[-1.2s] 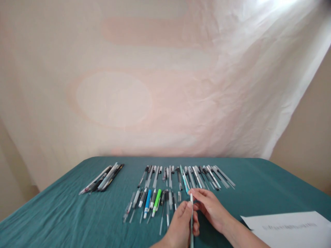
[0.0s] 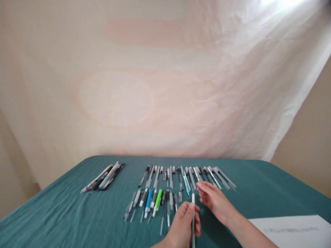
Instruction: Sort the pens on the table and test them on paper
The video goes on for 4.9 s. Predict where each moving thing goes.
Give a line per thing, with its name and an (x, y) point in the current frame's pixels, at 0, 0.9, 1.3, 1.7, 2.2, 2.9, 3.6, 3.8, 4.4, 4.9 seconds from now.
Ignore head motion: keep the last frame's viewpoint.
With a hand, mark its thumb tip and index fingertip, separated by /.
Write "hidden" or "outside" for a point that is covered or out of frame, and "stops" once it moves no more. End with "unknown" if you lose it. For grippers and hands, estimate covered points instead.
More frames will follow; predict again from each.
pale green pen with white grip: (193, 220) (202, 226) (198, 222) (202, 227) (201, 225) (192, 221) (199, 226) (201, 227) (204, 230) (186, 212)
thin clear ink refill: hidden hidden hidden hidden hidden hidden (201, 192) (214, 184) (181, 215) hidden
left hand: (195, 203)/(198, 210) (204, 218)/(206, 225) (198, 210)/(204, 219) (203, 217)/(207, 224) (202, 215)/(206, 222) (191, 204)/(198, 213) (200, 211)/(204, 219) (204, 214)/(207, 223) (209, 220)/(211, 228) (184, 198)/(191, 205)
right hand: (199, 184)/(198, 185) (182, 207)/(186, 212) (186, 202)/(186, 210) (183, 205)/(183, 209) (183, 207)/(183, 209) (189, 201)/(189, 206) (204, 179)/(201, 183) (221, 169)/(219, 173) (188, 193)/(187, 197) (190, 196)/(189, 204)

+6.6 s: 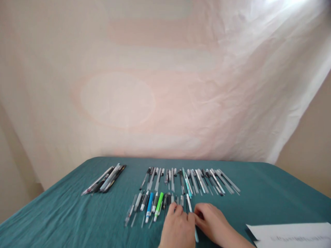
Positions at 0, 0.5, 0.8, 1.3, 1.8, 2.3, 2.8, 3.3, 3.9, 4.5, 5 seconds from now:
pale green pen with white grip: (192, 218) (186, 215) (181, 225) (192, 208) stops
black pen with gold trim: (116, 178) (116, 178) (116, 178) (116, 178) (117, 178) (135, 170) (190, 209) (203, 220) (198, 221) (210, 234) (209, 231)
left hand: (191, 224)/(191, 226) (193, 225)/(189, 227) (160, 183)/(158, 185) (117, 176)/(121, 173) (121, 176)/(121, 172) (136, 168)/(139, 166) (188, 189)/(192, 195) (200, 198)/(207, 206) (197, 198)/(205, 214) (217, 227)/(214, 221) (209, 214)/(215, 216)
right hand: (194, 213)/(197, 221) (193, 216)/(195, 223) (189, 212)/(197, 226) (189, 215)/(197, 224) (191, 216)/(196, 222) (191, 216)/(195, 221) (196, 199)/(196, 210) (202, 189)/(199, 199) (199, 191)/(197, 203) (199, 195)/(198, 194) (198, 198)/(197, 195)

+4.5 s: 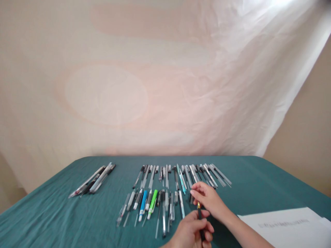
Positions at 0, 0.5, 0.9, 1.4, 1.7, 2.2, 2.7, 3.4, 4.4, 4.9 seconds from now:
black pen with gold trim: (202, 229) (201, 226) (202, 225) (187, 214) (177, 201) (179, 193) (189, 205) (195, 208) stops
left hand: (209, 221)/(207, 215) (202, 208)/(207, 210) (203, 208)/(208, 210) (185, 191)/(186, 186) (174, 182)/(174, 179) (169, 175)/(174, 171) (175, 180)/(180, 179) (181, 186)/(184, 184) (182, 187)/(186, 184) (183, 188)/(187, 185)
right hand: (192, 191)/(192, 189) (191, 193)/(191, 191) (191, 197)/(190, 193) (195, 185)/(192, 196) (184, 199)/(185, 214) (189, 194)/(187, 205) (193, 205)/(189, 215) (197, 202)/(194, 217) (197, 201)/(195, 211) (194, 204)/(193, 209)

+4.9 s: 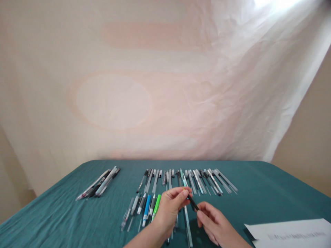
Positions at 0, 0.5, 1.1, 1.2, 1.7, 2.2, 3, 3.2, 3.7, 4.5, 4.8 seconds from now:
black pen with gold trim: (200, 214) (202, 212) (208, 211) (208, 211) (208, 210) (207, 212) (207, 213) (206, 213) (203, 215) (202, 215) (203, 221)
gold pen tip: hidden (172, 178) (194, 207) (195, 208) (195, 210) (194, 211) stops
black ink refill: hidden hidden hidden hidden hidden hidden hidden hidden (178, 181) (198, 213) (199, 219)
left hand: (187, 192)/(190, 190) (176, 180)/(178, 180) (193, 211)/(192, 213) (194, 212)/(192, 213) (197, 216)/(193, 217) (197, 216)/(194, 218) (192, 189)/(193, 190) (191, 188)/(192, 190) (168, 166)/(170, 167) (190, 185)/(192, 190) (194, 190)/(196, 193)
right hand: (199, 210)/(197, 215) (199, 209)/(201, 219) (203, 202)/(201, 208) (202, 203)/(200, 208) (203, 204)/(201, 209) (201, 207)/(199, 211) (202, 208)/(198, 211) (201, 209)/(198, 213) (199, 212)/(200, 218) (199, 214)/(201, 225) (198, 218)/(206, 228)

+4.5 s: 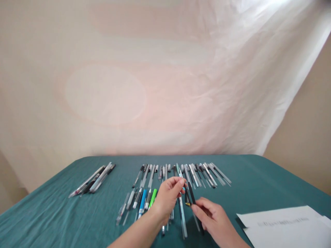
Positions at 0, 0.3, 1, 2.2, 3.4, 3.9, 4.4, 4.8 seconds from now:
black pen with gold trim: (196, 208) (197, 214) (202, 216) (194, 210) stops
clear pen with black grip: hidden hidden hidden hidden (115, 175) (115, 175) (116, 173) (122, 171)
black ink refill: (192, 207) (193, 212) (196, 218) stops
left hand: (184, 180)/(187, 184) (189, 184)/(191, 187) (182, 181)/(185, 181) (142, 165)/(143, 163) (119, 172)/(103, 173) (119, 176)/(112, 173) (120, 175)/(115, 174) (127, 167)/(125, 168)
right hand: (193, 207)/(195, 217) (192, 211)/(200, 220) (197, 211)/(203, 221) (197, 203)/(198, 210) (195, 204)/(197, 209) (195, 204)/(197, 210) (196, 203)/(197, 211) (199, 199)/(197, 203)

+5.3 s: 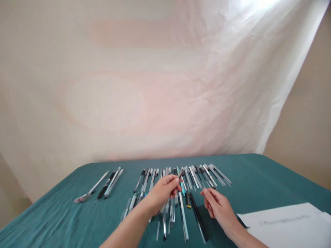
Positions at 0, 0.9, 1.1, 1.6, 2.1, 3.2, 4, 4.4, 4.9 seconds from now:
clear pen with black grip: (172, 187) (202, 216) (202, 216) (202, 215) (189, 217) (190, 217) (188, 205) (190, 195) (191, 197)
left hand: (180, 179)/(181, 184) (202, 199)/(203, 213) (202, 199)/(204, 212) (200, 197)/(207, 213) (186, 190)/(192, 192) (185, 191)/(190, 192) (182, 185)/(184, 188) (176, 180)/(181, 177) (176, 178)/(180, 177)
right hand: (205, 191)/(201, 195) (201, 195)/(203, 208) (202, 196)/(202, 206) (203, 192)/(202, 202) (204, 187)/(200, 191) (200, 200)/(198, 200) (196, 204)/(197, 218) (197, 200)/(192, 211) (195, 201)/(194, 211)

